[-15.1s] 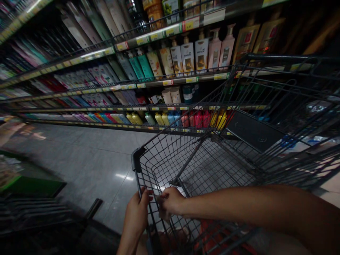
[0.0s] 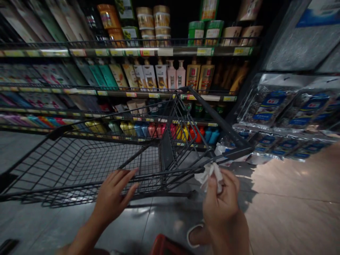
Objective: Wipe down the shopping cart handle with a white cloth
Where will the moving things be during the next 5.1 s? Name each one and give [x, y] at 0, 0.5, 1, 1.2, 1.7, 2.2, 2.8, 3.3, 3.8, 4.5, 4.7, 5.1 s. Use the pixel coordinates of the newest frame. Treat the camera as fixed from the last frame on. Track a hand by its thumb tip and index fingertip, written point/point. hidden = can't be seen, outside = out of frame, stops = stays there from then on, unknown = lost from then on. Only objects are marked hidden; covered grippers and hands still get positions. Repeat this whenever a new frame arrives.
white cloth: [210, 176] [194, 180] [202, 177] [192, 181] [206, 179] [193, 178] [196, 177] [176, 182] [186, 174] [178, 181] [191, 179] [186, 177]
left hand: [136, 182]/[138, 171] [151, 174]/[147, 174] [147, 177]/[145, 177] [148, 177]/[145, 175] [150, 178]/[145, 176] [151, 176]/[147, 173] [154, 174]/[149, 173] [157, 170]/[152, 170] [157, 170]/[153, 170] [157, 169]/[152, 169] [158, 168]/[153, 169] [159, 169]/[154, 172]
right hand: [211, 179]/[211, 173] [198, 180]/[195, 176] [204, 177]/[203, 173] [196, 181]/[193, 176] [209, 182]/[211, 177] [196, 179]/[197, 176] [201, 176]/[200, 175] [178, 179]/[176, 185] [193, 174]/[191, 173] [182, 176]/[178, 180] [196, 178]/[193, 177] [188, 174]/[187, 176]

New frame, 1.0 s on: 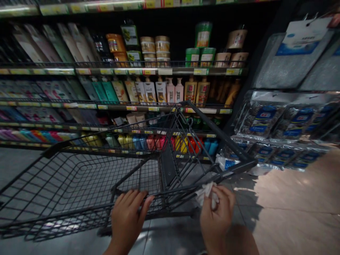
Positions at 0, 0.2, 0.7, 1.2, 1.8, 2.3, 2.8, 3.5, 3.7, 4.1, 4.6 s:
white cloth: [207, 194] [197, 199] [211, 196] [197, 196] [200, 194] [179, 200] [190, 191] [182, 199] [195, 196] [190, 194] [181, 202]
left hand: [150, 197]/[147, 196] [151, 196]/[147, 195] [154, 198]/[148, 196] [154, 195]/[150, 192] [157, 194]/[152, 192] [160, 189]/[155, 188] [161, 188]/[156, 189] [160, 187]/[155, 187] [161, 186]/[155, 187] [162, 187]/[157, 190] [155, 193]/[154, 187]
right hand: [209, 195]/[208, 190] [201, 199]/[198, 193] [215, 199]/[217, 194] [201, 196]/[202, 193] [206, 193]/[204, 191] [182, 197]/[179, 204] [197, 191]/[195, 189] [185, 194]/[181, 198] [200, 195]/[197, 194] [192, 190]/[191, 192] [185, 196]/[185, 200]

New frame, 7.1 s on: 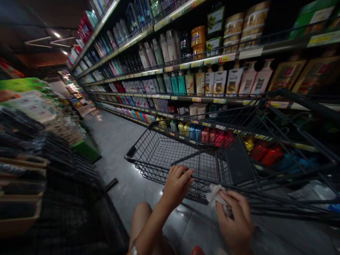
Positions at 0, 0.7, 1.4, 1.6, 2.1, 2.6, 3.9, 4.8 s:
white cloth: [216, 196] [187, 177] [209, 193] [192, 188] [164, 179] [176, 186] hidden hidden
left hand: [192, 178]/[193, 170] [187, 175]/[186, 174] [165, 173]/[164, 165] [164, 172]/[164, 165] [162, 172]/[164, 166] [163, 172]/[165, 168] [162, 173]/[166, 171] [165, 172]/[168, 171]
right hand: [221, 199]/[219, 196] [191, 181]/[188, 174] [207, 188]/[211, 183] [190, 184]/[192, 178] [168, 180]/[165, 176] [183, 192]/[175, 187] [174, 192]/[170, 187] [174, 192]/[170, 186]

